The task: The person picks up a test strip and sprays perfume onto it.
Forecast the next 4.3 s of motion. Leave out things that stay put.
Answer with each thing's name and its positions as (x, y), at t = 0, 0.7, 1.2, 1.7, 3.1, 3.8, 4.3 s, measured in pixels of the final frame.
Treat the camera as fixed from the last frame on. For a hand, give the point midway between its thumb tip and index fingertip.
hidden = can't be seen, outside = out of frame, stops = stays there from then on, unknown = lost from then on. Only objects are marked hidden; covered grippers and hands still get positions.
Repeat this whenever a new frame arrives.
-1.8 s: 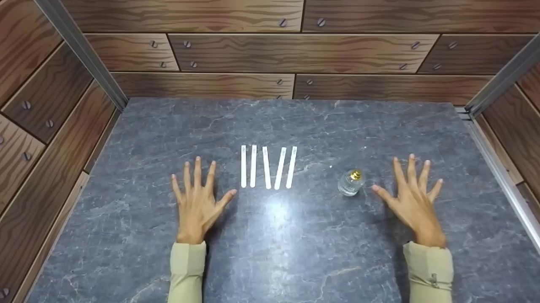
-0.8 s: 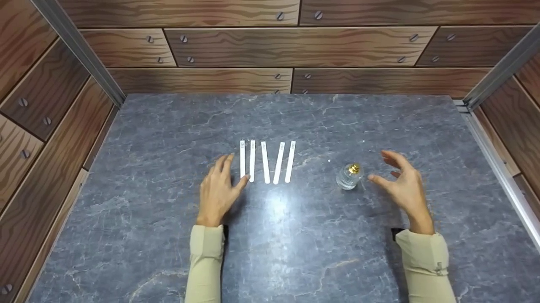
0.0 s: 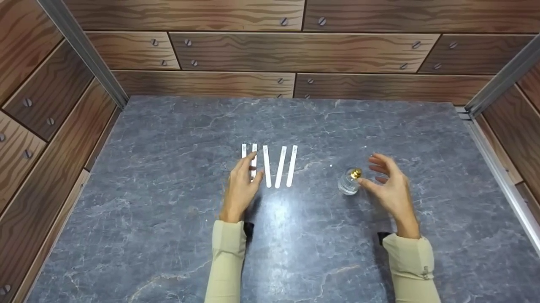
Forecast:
left hand: (268, 165) (281, 164) (291, 162) (294, 167) (296, 172) (298, 177) (302, 178)

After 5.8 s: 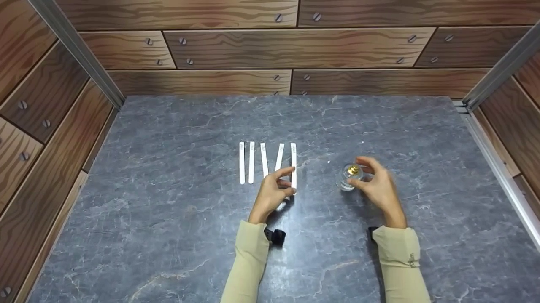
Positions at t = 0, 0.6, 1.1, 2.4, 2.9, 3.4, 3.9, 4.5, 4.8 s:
glass perfume bottle with gold sprayer: (348, 178) (351, 176) (351, 176) (353, 177) (352, 171) (355, 170) (358, 169) (364, 166) (369, 164)
right hand: (358, 173) (355, 176) (356, 174) (349, 168) (350, 165) (353, 164) (357, 164) (363, 161) (368, 160)

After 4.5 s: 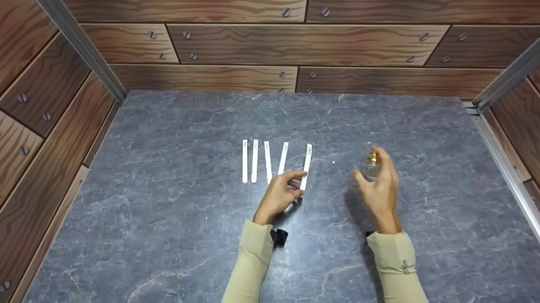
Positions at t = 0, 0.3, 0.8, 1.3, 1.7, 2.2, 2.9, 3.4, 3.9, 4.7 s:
white paper test strip: (306, 167) (305, 168) (317, 169) (325, 167) (333, 164) (342, 164) stops
left hand: (311, 186) (311, 188) (322, 189) (331, 187) (338, 184) (346, 183) (350, 181) (346, 179) (334, 177) (306, 171)

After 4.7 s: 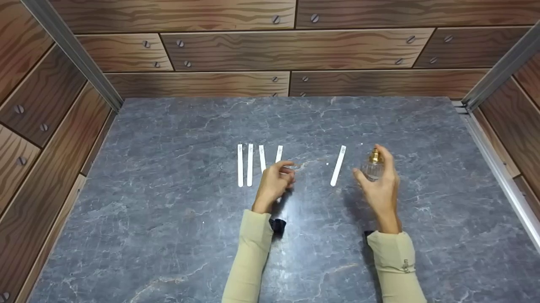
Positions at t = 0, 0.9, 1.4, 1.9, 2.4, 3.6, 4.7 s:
white paper test strip: (278, 160) (278, 160) (278, 160) (278, 160) (277, 165) (285, 166) (289, 164)
left hand: (300, 173) (282, 173) (279, 174) (280, 175) (282, 177) (284, 184) (293, 182)

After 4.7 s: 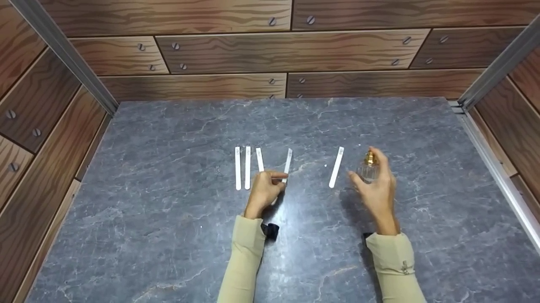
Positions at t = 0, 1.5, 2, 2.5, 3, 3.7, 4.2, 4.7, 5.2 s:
white paper test strip: (287, 167) (294, 174) (302, 176) (309, 176) (310, 177) (310, 177) stops
glass perfume bottle with gold sprayer: (368, 169) (365, 170) (360, 172) (355, 171) (355, 173) (358, 172) (361, 171) stops
left hand: (292, 184) (300, 193) (306, 196) (313, 197) (315, 197) (314, 197) (311, 196) (313, 194) (315, 192)
right hand: (365, 164) (362, 165) (356, 167) (352, 168) (352, 169) (355, 168) (358, 166) stops

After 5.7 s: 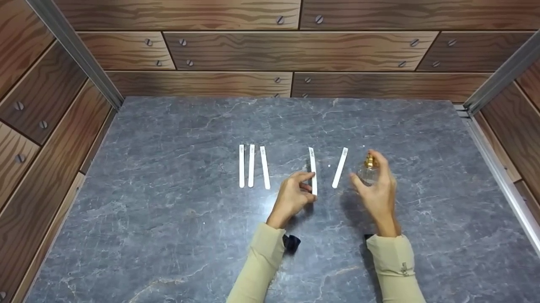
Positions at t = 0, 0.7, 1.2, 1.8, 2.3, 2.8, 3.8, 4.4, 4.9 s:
white paper test strip: (314, 171) (316, 164) stops
left hand: (321, 189) (324, 184) (326, 181) (329, 180) (325, 175) (314, 173) (290, 170) (275, 173) (268, 174)

